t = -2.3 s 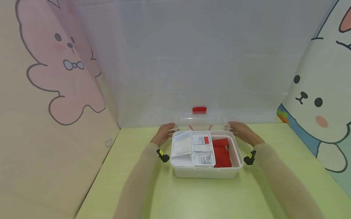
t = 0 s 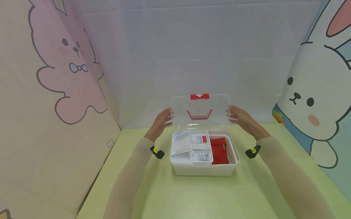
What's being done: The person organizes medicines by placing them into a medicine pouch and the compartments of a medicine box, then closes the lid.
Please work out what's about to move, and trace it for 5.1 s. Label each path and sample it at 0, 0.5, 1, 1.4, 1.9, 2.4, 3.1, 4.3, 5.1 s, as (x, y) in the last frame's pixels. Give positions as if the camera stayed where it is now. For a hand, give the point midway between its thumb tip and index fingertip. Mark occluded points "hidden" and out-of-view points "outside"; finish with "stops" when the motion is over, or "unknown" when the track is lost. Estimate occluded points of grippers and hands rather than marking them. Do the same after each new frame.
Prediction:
clear first aid box lid with red handle and latch: (200, 111) (201, 112) (202, 115) (202, 117) (203, 122) (203, 128) (204, 137) (204, 139) (204, 142)
left hand: (171, 109) (169, 109) (169, 111) (169, 115) (171, 122) (173, 128) (174, 140) (174, 145) (174, 147)
right hand: (227, 107) (231, 105) (232, 109) (233, 115) (235, 120) (233, 126) (233, 139) (230, 159) (211, 166)

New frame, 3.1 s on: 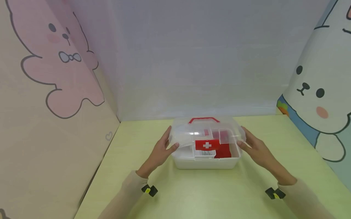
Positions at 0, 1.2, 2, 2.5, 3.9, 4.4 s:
clear first aid box lid with red handle and latch: (206, 132) (206, 135) (206, 138) stops
left hand: (174, 135) (175, 140) (175, 142) (176, 146) stops
right hand: (237, 134) (234, 156) (213, 162) (213, 166) (219, 154) (209, 153)

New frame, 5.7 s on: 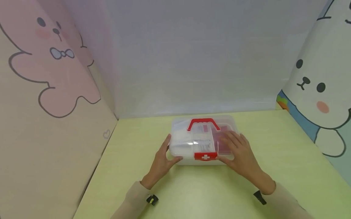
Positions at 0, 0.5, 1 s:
right hand: (218, 149) (226, 147) (230, 146)

